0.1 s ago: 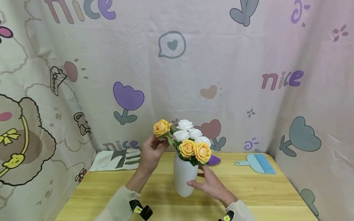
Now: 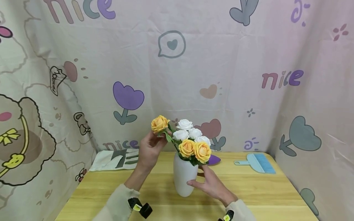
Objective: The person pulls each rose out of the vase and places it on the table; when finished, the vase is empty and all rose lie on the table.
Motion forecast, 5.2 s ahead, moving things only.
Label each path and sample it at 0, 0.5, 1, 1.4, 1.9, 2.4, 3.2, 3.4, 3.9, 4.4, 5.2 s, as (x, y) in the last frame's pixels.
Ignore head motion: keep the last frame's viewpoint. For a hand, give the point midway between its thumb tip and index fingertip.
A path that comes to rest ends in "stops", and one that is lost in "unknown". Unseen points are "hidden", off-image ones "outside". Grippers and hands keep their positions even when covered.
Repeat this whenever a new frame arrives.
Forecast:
yellow rose: (160, 125) (133, 105) (110, 103) (108, 131) (95, 161) (94, 178) stops
white rose: (180, 135) (180, 135) (180, 135) (180, 135) (180, 135) (180, 135) (180, 135) (180, 135) (180, 135) (177, 133) (151, 104)
left hand: (164, 135) (144, 118) (117, 119) (104, 145) (86, 176) (83, 194) (95, 172) (118, 161) (167, 153) (176, 147) (155, 119)

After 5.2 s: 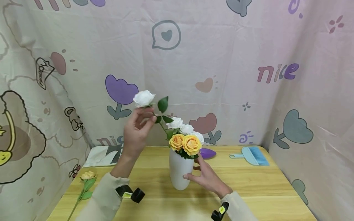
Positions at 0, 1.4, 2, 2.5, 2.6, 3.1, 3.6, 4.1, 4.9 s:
white rose: (144, 99) (104, 164) (108, 175) stops
yellow rose: (177, 142) (177, 142) (177, 142) (177, 142) (177, 142) (177, 142) (177, 142) (179, 140) (168, 124)
left hand: (149, 114) (96, 179) (100, 189) (97, 187) (97, 182) (138, 159) (170, 156) (176, 154) (170, 141)

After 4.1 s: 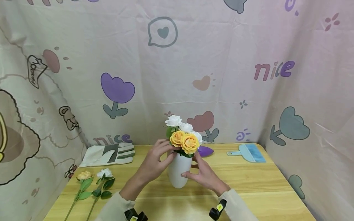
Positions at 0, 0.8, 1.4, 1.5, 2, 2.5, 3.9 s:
yellow rose: (176, 139) (165, 124) (164, 122) (163, 120) (153, 112) (121, 90) (127, 169)
left hand: (174, 153) (168, 140) (166, 140) (166, 141) (161, 133) (138, 115) (120, 190)

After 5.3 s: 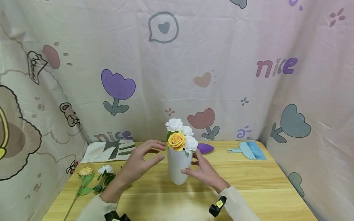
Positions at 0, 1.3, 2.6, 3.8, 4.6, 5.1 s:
yellow rose: (176, 141) (152, 113) (120, 82) (151, 160) (154, 167) (154, 166)
left hand: (160, 155) (162, 131) (140, 109) (146, 182) (148, 186) (159, 160)

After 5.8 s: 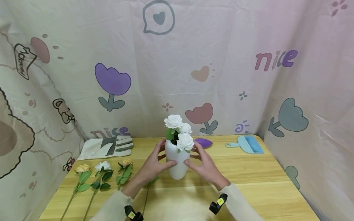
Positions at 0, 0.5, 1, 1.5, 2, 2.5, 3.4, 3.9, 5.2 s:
white rose: (185, 142) (181, 142) (170, 138) (173, 137) (187, 133) (205, 112) (269, 79) (215, 126) (202, 161)
right hand: (184, 152) (184, 157) (168, 157) (170, 152) (181, 141) (193, 126) (245, 97) (211, 141) (197, 174)

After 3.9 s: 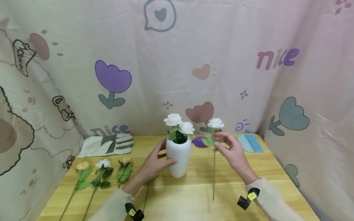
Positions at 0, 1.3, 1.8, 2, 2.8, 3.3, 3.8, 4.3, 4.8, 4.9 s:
white rose: (216, 125) (202, 159) stops
white rose: (186, 128) (186, 128) (186, 128) (186, 128) (178, 127) (197, 109) (222, 97) (262, 88) (254, 118) (248, 124)
right hand: (212, 140) (197, 173) (203, 147) (196, 138) (178, 139) (190, 124) (210, 109) (247, 98) (246, 130) (242, 137)

